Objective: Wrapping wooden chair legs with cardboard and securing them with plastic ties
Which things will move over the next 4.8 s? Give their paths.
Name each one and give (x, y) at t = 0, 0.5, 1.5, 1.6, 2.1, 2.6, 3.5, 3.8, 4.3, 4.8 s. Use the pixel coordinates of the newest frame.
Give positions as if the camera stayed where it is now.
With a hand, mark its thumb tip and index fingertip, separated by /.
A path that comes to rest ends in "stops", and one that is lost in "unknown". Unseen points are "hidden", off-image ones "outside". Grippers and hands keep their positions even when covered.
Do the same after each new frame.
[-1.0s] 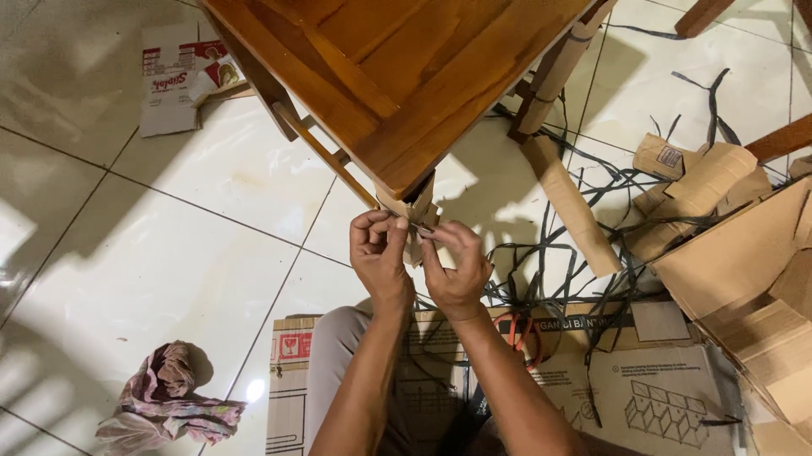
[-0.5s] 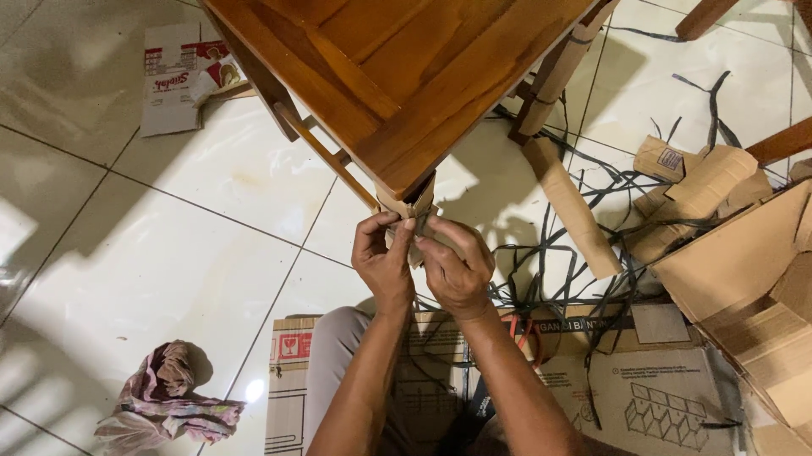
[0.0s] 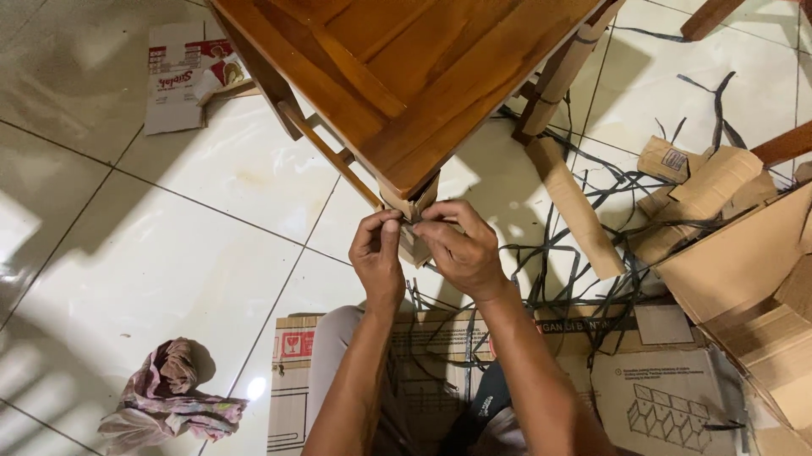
left hand: (397, 220)/(393, 217) (414, 223)/(393, 216) (415, 237)/(404, 235) (417, 239)/(405, 234) (414, 234)/(405, 233) (394, 229)/(396, 235) (387, 228)/(391, 233) (388, 232)/(392, 239) stops
right hand: (421, 225)/(414, 233) (418, 218)/(423, 219) (416, 227)/(416, 230) (417, 224)/(414, 232) (416, 220)/(413, 229) (419, 222)/(429, 215) (407, 244)/(401, 250) (411, 240)/(411, 243) (408, 237)/(411, 231) (416, 236)/(418, 226)

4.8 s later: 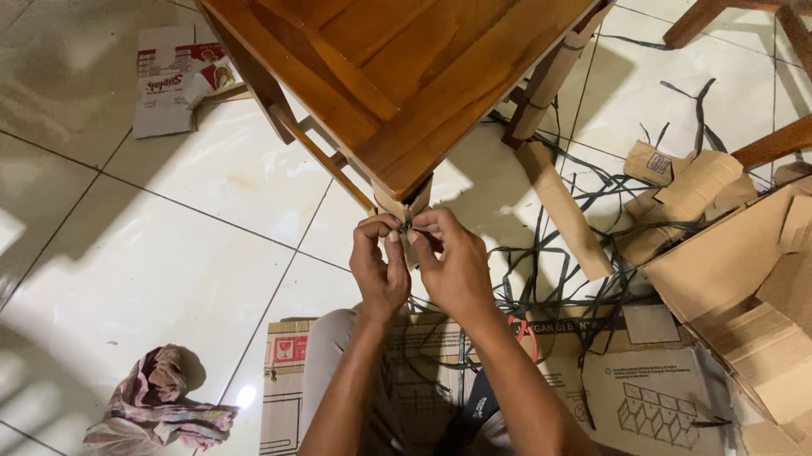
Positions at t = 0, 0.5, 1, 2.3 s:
left hand: (388, 231)/(392, 237) (395, 235)/(392, 237) (402, 224)/(386, 219) (396, 230)/(395, 233)
right hand: (415, 232)/(417, 222) (412, 225)/(414, 220) (413, 233)/(410, 228) (419, 239)/(405, 239)

